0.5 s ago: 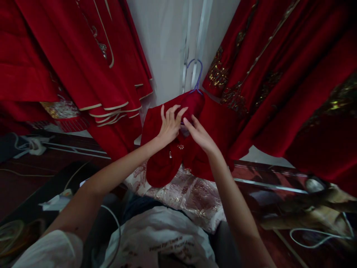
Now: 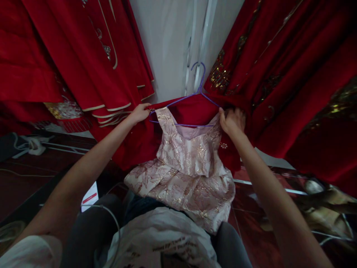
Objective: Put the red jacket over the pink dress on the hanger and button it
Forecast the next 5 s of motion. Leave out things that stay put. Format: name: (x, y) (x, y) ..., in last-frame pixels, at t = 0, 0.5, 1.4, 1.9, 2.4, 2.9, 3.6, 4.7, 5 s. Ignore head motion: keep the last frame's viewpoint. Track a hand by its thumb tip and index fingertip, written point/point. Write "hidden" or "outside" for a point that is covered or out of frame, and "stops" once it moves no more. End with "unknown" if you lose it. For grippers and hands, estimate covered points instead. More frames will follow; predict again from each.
red jacket: (191, 112) (150, 162) stops
pink brocade dress: (187, 167) (189, 169) (189, 169) (188, 175) (191, 174) (192, 176) (194, 176) (187, 170) (188, 170)
left hand: (152, 110)/(155, 109) (161, 151)/(159, 155) (155, 110)/(154, 109) (175, 143)/(173, 141) (181, 138)/(180, 138) (173, 136)/(172, 138) (184, 137)/(185, 137) (142, 120)/(144, 121) (156, 107)/(157, 108)
right hand: (221, 109)/(226, 112) (242, 112)/(236, 127) (247, 122)/(245, 123) (231, 141)/(230, 141) (258, 137)/(256, 136) (260, 138)/(258, 136) (249, 118)/(248, 115) (234, 111)/(235, 113) (231, 113)/(233, 114)

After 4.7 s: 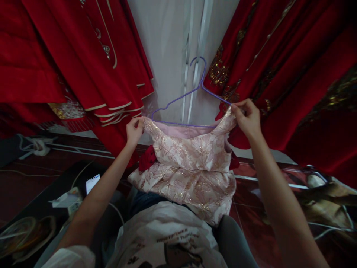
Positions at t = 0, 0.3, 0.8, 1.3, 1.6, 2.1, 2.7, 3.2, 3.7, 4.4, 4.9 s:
red jacket: (147, 159) (147, 159) (147, 159) (148, 154) (149, 143) (155, 131) (180, 122) (169, 123) (175, 118) (186, 113) (193, 112)
pink brocade dress: (189, 165) (189, 166) (190, 164) (189, 164) (191, 164) (192, 163) (197, 165) (187, 182) stops
left hand: (142, 118)/(145, 119) (156, 104)/(157, 106) (155, 120)/(154, 126) (158, 142)/(155, 139) (158, 124)/(155, 128) (152, 97)/(148, 99) (189, 88)/(186, 93) unknown
right hand: (233, 106)/(234, 108) (230, 108)/(232, 109) (227, 111)/(229, 112) (228, 109)/(229, 111) (229, 105)/(232, 111) (235, 104)/(237, 107) (226, 102)/(225, 110) (201, 95)/(200, 109) (222, 105)/(220, 99) (245, 123)/(259, 116) (225, 130)/(236, 125)

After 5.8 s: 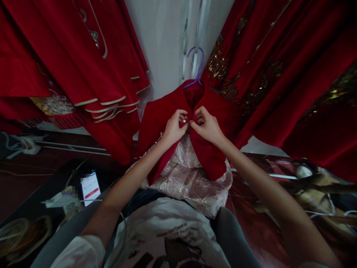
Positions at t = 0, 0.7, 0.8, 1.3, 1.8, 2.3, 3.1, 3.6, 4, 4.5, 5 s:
red jacket: (190, 123) (189, 127) (189, 127) (190, 128) (190, 128) (190, 129) (187, 133) (186, 128) stops
left hand: (187, 123)/(188, 116) (185, 126)/(187, 122) (185, 126)/(187, 123) (189, 125)/(189, 124) (193, 125)/(190, 126) (191, 124)/(194, 125) (169, 137)/(168, 135) (171, 137)/(169, 132) stops
right hand: (191, 122)/(196, 118) (193, 122)/(194, 117) (194, 121)/(194, 116) (193, 120)/(192, 115) (194, 123)/(194, 117) (192, 129)/(193, 113) (192, 152)/(194, 140) (174, 135)/(171, 132) (174, 134)/(173, 132) stops

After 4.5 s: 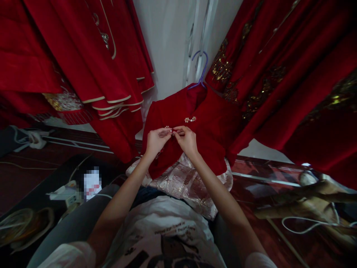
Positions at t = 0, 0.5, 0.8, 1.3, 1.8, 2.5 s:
left hand: (172, 134)/(172, 130) (172, 134)/(173, 130) (171, 134)/(172, 132) (163, 147)/(161, 146) (173, 161)/(174, 155) (175, 157)/(174, 154)
right hand: (176, 132)/(174, 130) (176, 131)/(174, 129) (176, 131)/(174, 130) (194, 145)/(192, 146) (189, 157)/(189, 151) (177, 154)/(175, 152)

